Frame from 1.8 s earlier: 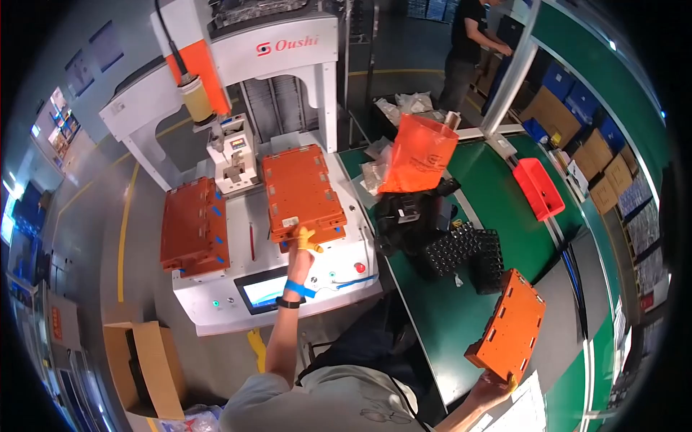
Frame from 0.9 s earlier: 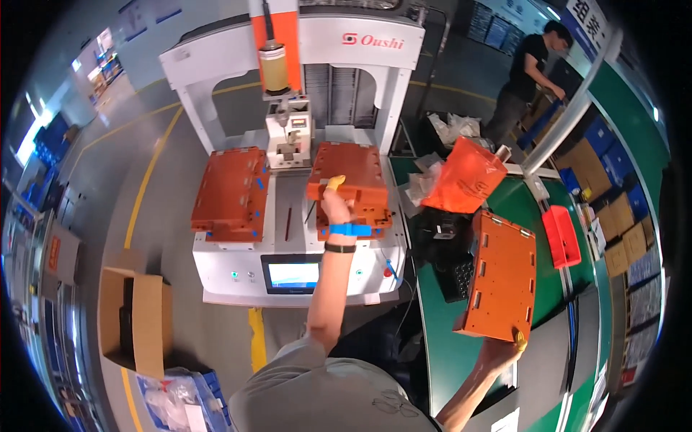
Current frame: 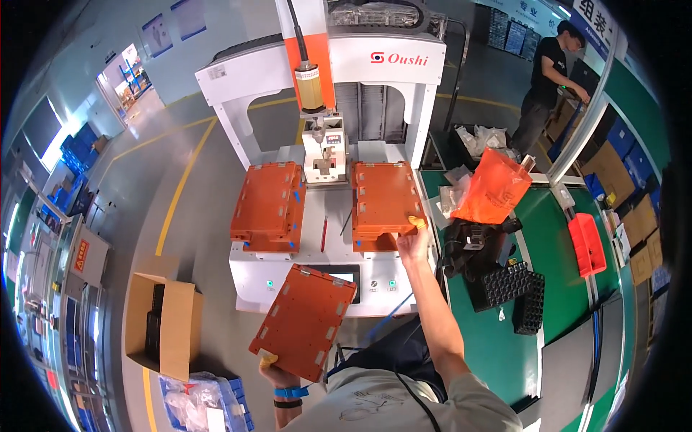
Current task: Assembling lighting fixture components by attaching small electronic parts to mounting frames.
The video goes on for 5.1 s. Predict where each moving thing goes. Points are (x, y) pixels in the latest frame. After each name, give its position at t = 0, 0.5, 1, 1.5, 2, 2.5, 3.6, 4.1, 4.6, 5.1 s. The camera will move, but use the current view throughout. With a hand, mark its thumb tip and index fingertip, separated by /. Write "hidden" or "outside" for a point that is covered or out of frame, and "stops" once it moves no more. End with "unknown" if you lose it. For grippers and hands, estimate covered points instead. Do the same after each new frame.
orange hinged fixture: (303, 322) (309, 312) (304, 315) (311, 309) (322, 318) (379, 318) (515, 373) (510, 374) (539, 369) (536, 368)
left hand: (271, 355)/(272, 333) (275, 341)/(279, 320) (273, 345)/(275, 325) (278, 338)/(282, 319) (284, 344)/(290, 323) (328, 312)/(351, 305) (489, 356)/(498, 345) (472, 367)/(483, 354) (469, 375)/(478, 359) (516, 353)/(514, 340)
right hand: (412, 216)/(409, 203) (414, 206)/(398, 204) (399, 217)/(389, 220) (392, 228)/(382, 228) (390, 282)/(394, 278) (399, 299)/(405, 294) (483, 387)/(512, 370) (478, 381)/(503, 373) (580, 363)/(583, 368) (512, 385)/(516, 393)

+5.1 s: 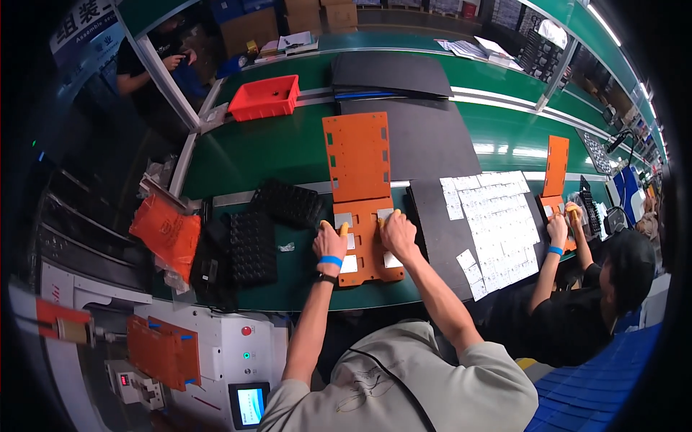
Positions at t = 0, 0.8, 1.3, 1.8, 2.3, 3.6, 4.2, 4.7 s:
white board with black lens: (384, 215) (413, 163) (426, 137) stops
white board with black lens: (343, 221) (339, 225) (371, 233) (426, 180) (458, 148) stops
white board with black lens: (348, 241) (345, 244) (352, 250) (369, 282) (458, 158) stops
white board with black lens: (348, 264) (348, 264) (348, 264) (348, 264) (348, 264) (363, 255) (391, 246) (427, 146)
left hand: (340, 225)/(325, 225) (330, 226)/(327, 225) (358, 239)/(365, 244) (383, 260)/(402, 283) (333, 257)/(338, 264) (359, 258)/(364, 262) (388, 250)/(398, 259) (365, 259)/(378, 280)
right hand: (383, 223)/(395, 216) (420, 138)/(423, 138) (371, 186)/(372, 174) (389, 273)/(389, 266) (463, 149)/(466, 151) (415, 150)/(416, 151) (400, 243)/(400, 237) (438, 143)/(443, 142)

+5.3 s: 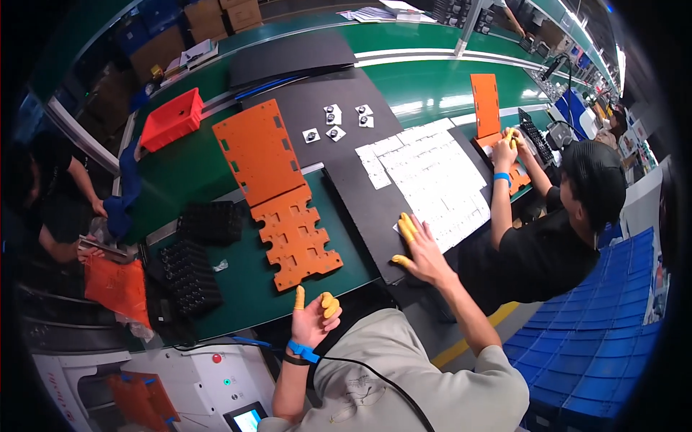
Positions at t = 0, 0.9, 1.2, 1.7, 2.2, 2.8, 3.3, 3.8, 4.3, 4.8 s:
bunch of white circuit boards: (409, 235) (356, 244) (365, 241) (321, 267) (305, 270) (296, 269) (290, 264) (303, 260) (305, 254) (306, 255)
strip of white circuit boards: (373, 167) (373, 167) (373, 167) (373, 167) (373, 167) (373, 167) (359, 207) (354, 193) (320, 236) hidden
left hand: (297, 285)/(322, 307) (304, 240)/(328, 250) (301, 238)/(324, 243) (305, 235)/(322, 225) (302, 242)/(318, 240) (302, 253)/(310, 242) (293, 245)/(300, 237) (302, 237)/(313, 226) (302, 226)/(318, 215) (306, 224)/(320, 223)
right hand: (394, 257)/(402, 222) (363, 233)/(359, 222) (372, 226)/(367, 215) (328, 261)/(323, 238) (377, 268)/(371, 251) (346, 178)/(363, 154) (350, 214)/(348, 193) (362, 205)/(353, 197) (330, 243)/(316, 224) (364, 240)/(371, 212)

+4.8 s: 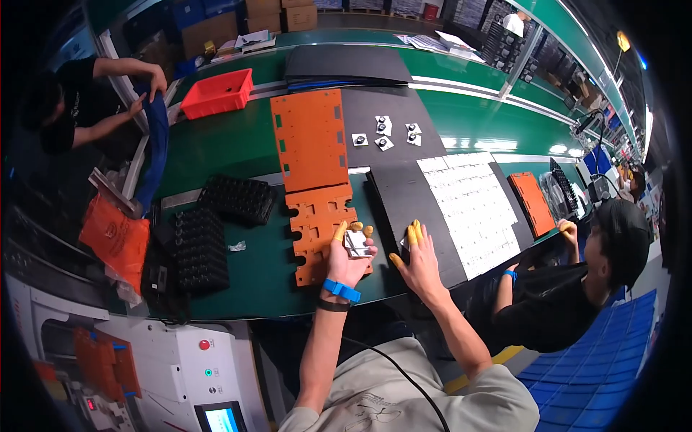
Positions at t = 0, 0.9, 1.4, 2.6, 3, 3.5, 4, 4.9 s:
orange hinged fixture: (532, 203) (532, 203) (532, 203) (526, 166) (525, 189) (175, 387) outside outside
bunch of white circuit boards: (356, 244) (342, 264) (338, 260) (270, 260) (268, 262) (266, 264) stops
left hand: (344, 223)/(360, 225) (333, 241)/(348, 235) (328, 248)/(340, 239) (276, 264)/(271, 254) (286, 257)/(273, 240) (250, 352)/(229, 310) outside outside
right hand: (399, 252)/(413, 224) (349, 274)/(342, 251) (342, 271)/(338, 246) (538, 191)/(530, 184) (532, 227)/(541, 222) (356, 260)/(341, 241) (211, 422)/(194, 416) (205, 428)/(189, 421)

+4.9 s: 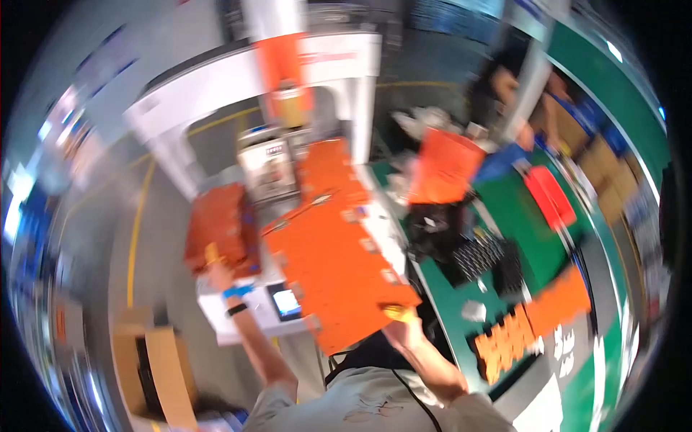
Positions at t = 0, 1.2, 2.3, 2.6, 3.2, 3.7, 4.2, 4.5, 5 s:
orange hinged fixture: (337, 270) (463, 312) (555, 415) outside stops
left hand: (202, 270)/(205, 267) (221, 233)/(222, 232) (335, 217)/(330, 210) (339, 223)/(332, 214) (469, 329)/(488, 306) (478, 325)/(488, 317) (479, 325)/(484, 314) (478, 326)/(480, 316) (481, 317)/(477, 313)
right hand: (387, 311)/(379, 291) (471, 365)/(471, 341) outside outside (538, 378)/(534, 364) (523, 368)/(519, 359) (515, 360)/(510, 351) (511, 361)/(505, 352) (503, 351)/(502, 343)

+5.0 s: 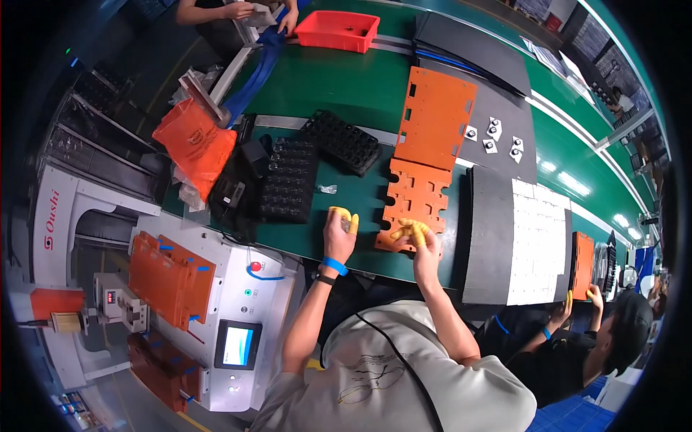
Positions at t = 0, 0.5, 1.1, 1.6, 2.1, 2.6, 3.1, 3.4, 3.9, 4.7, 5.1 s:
bunch of white circuit boards: (345, 224) (342, 249) (332, 243) (314, 245) (296, 244) (290, 256) (259, 260) (263, 263) (279, 259) (377, 236) (384, 248)
small black lens: hidden hidden hidden hidden hidden hidden (280, 240) (286, 239) (296, 235) (399, 221) hidden
white square circuit board: hidden hidden hidden hidden hidden hidden (272, 252) (281, 246) (294, 240) (399, 220) (444, 192)
left hand: (354, 216)/(347, 217) (331, 218)/(351, 216) (323, 220)/(340, 218) (314, 225)/(335, 221) (293, 235)/(309, 232) (278, 249)/(290, 236) (278, 263)/(256, 238) (299, 259)/(264, 236) (299, 250)/(282, 229) (390, 234)/(385, 210) (386, 236)/(399, 234)
right hand: (408, 228)/(399, 220) (346, 263)/(338, 217) (336, 255)/(331, 219) (327, 254)/(318, 220) (305, 250)/(290, 207) (277, 171)/(288, 161) (287, 244)/(282, 233) (293, 246)/(285, 234) (306, 246)/(301, 224) (404, 215)/(405, 213) (450, 191)/(453, 197)

